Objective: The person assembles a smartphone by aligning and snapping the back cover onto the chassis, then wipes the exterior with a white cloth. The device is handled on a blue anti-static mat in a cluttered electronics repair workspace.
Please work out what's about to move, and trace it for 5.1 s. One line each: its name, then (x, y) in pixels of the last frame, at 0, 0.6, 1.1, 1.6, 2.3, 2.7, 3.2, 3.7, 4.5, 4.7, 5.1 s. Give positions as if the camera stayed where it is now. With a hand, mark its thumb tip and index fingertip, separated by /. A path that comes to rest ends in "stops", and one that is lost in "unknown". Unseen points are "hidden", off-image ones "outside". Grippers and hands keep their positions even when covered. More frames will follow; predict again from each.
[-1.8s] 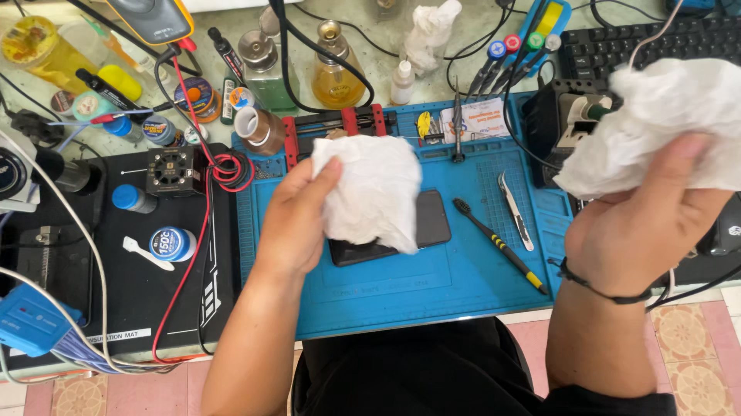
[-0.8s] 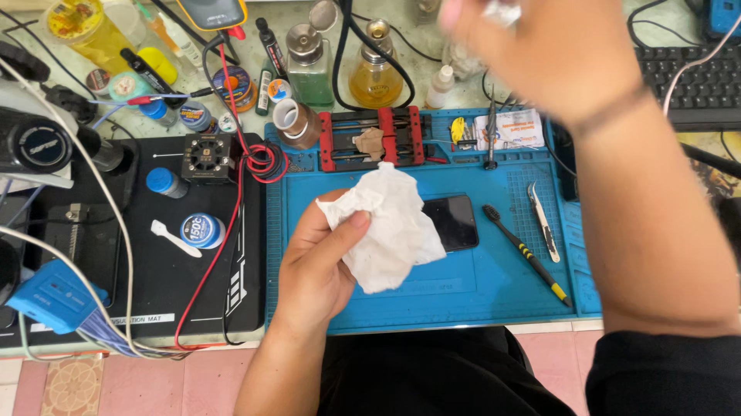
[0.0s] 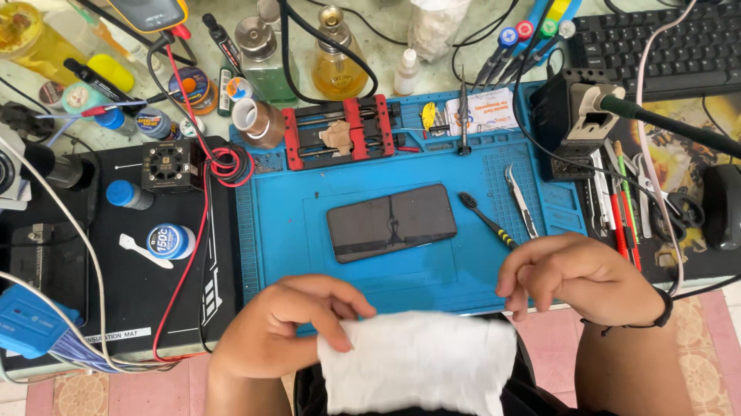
white wiping cloth: (415, 362) (421, 311) (453, 292) (434, 300) (363, 281) (290, 0) (266, 20) (441, 197) (422, 234) (384, 237) (389, 217)
left hand: (355, 345)/(355, 345) (361, 287)/(365, 231) (419, 265)/(422, 259) (420, 297)/(419, 272) (377, 282)/(367, 268) (349, 268)/(332, 250) (350, 276)/(335, 257) (358, 267)/(335, 222) (340, 277)/(328, 200) stops
right hand: (538, 288)/(535, 307) (452, 293)/(442, 284) (456, 277)/(446, 267) (444, 296)/(430, 244) (356, 288)/(340, 261) (269, 55)/(255, 19) (264, 67)/(263, 52) (441, 217)/(425, 183) (400, 266)/(395, 254) (378, 264)/(364, 239) (365, 262)/(365, 225)

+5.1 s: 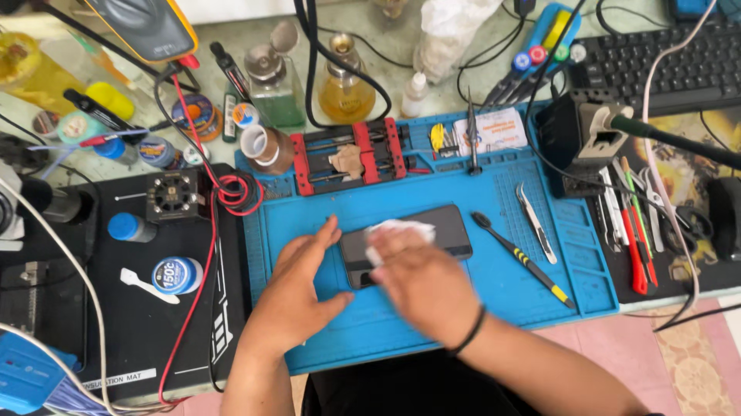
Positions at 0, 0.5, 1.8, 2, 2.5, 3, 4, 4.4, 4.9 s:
white wiping cloth: (397, 237) (394, 265) (441, 229) (430, 257) (362, 257) (389, 236) (427, 239) (401, 260) (382, 270)
left hand: (345, 299)/(331, 218) (328, 266)/(316, 205) (360, 299)/(326, 217) (358, 299)/(327, 218) (346, 303)/(323, 216) (344, 296)/(309, 212) (352, 297)/(325, 217) (348, 303)/(326, 216) (346, 303)/(320, 219)
right hand: (374, 284)/(373, 245) (362, 297)/(363, 250) (408, 266)/(429, 220) (403, 287)/(421, 239) (348, 297)/(363, 238) (344, 290)/(364, 236) (377, 301)/(402, 243) (361, 322)/(377, 258) (367, 339)/(382, 265)

